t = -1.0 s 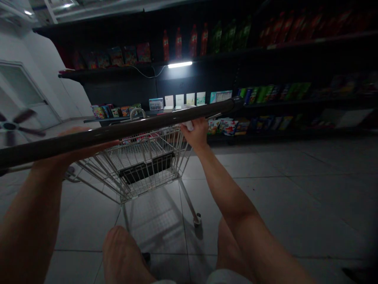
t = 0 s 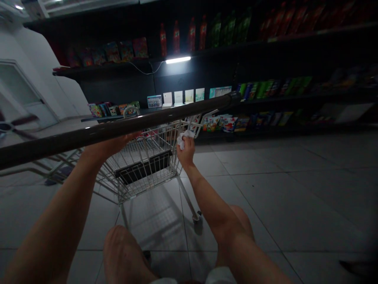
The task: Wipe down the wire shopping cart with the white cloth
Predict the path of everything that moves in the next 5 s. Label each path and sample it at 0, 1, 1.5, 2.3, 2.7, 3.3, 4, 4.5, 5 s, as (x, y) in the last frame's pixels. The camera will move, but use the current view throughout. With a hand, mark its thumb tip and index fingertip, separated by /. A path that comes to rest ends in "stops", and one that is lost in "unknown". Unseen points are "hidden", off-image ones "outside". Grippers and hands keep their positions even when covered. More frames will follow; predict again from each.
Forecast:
wire shopping cart: (143, 162) (140, 162) (138, 159) (139, 162) (140, 163) (136, 167) (134, 166) (127, 166) (110, 167)
white cloth: (183, 140) hidden hidden (198, 124) (185, 153) (205, 122) hidden hidden (152, 135)
left hand: (139, 133)/(141, 124) (138, 134)/(140, 123) (138, 134)/(140, 123) (139, 134)/(139, 122) (142, 133)/(141, 122) (138, 135)/(133, 110) (131, 142)/(130, 126) (111, 146)/(106, 133) (77, 147)/(67, 134)

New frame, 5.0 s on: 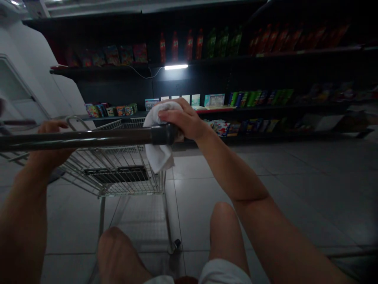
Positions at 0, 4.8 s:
wire shopping cart: (117, 162) (139, 155)
white cloth: (159, 133) (147, 134)
left hand: (84, 143)/(74, 130) (135, 149)/(125, 138)
right hand: (156, 107)/(157, 118) (145, 134)/(143, 137)

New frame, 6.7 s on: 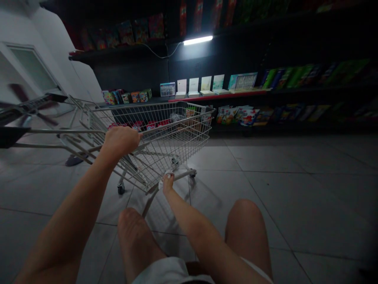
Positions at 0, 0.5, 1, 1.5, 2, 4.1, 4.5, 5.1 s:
white cloth: (166, 149) (166, 161) (161, 151) (154, 137) (158, 127) (176, 138) (184, 144) (194, 151)

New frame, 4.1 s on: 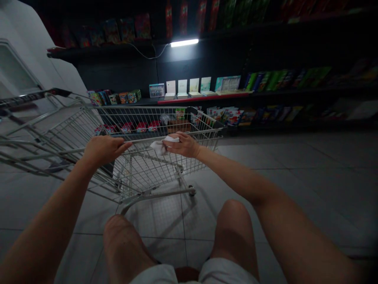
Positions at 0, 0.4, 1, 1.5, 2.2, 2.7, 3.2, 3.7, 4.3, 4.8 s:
wire shopping cart: (133, 150) (134, 150) (133, 148) (130, 148) (128, 150) (119, 152) (114, 155) (119, 155) (124, 151) (122, 153)
white cloth: (163, 144) (171, 149) (181, 155) (161, 134) (188, 146) (187, 153) (187, 161) (203, 163) (191, 164) (185, 182)
left hand: (131, 144)/(119, 149) (129, 144)/(117, 150) (125, 144)/(114, 147) (125, 144)/(114, 147) (129, 138)/(122, 141) (165, 165)/(147, 164) (152, 170)/(135, 169) (186, 187)/(173, 172) (190, 178)/(175, 172) (188, 177)/(170, 172)

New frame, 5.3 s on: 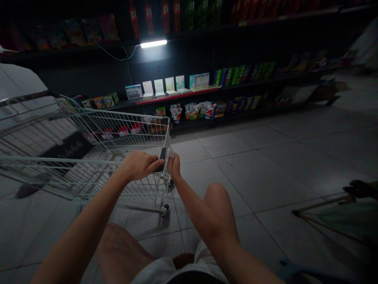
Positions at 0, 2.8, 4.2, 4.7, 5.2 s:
white cloth: (171, 157) (154, 165) (155, 186) (150, 186) (144, 185)
left hand: (163, 161)/(151, 168) (130, 164)/(129, 165) (128, 167)/(126, 168) (129, 167)/(127, 168) (126, 172)/(123, 170)
right hand: (169, 158)/(167, 153) (150, 172)/(151, 165) (158, 184)/(158, 179) unknown

